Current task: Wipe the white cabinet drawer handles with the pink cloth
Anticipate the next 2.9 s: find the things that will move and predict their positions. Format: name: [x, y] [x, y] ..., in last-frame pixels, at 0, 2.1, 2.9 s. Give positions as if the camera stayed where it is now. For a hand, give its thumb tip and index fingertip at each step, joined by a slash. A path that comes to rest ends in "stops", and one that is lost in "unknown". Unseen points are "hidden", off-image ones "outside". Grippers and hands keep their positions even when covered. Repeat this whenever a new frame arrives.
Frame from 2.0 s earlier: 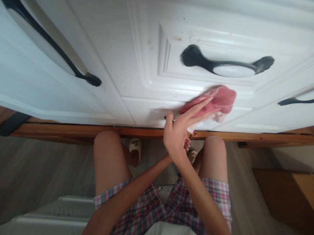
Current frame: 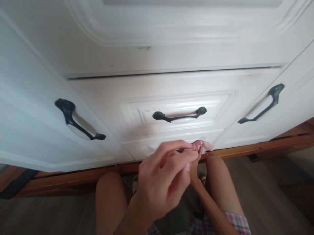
pink and white cloth: [201, 147] [225, 151] [228, 152]
left hand: [184, 159]/[197, 154] [182, 123]/[176, 105] [179, 123]/[175, 103]
right hand: [185, 156]/[183, 151] [217, 150]/[234, 150] [222, 150]/[237, 154]

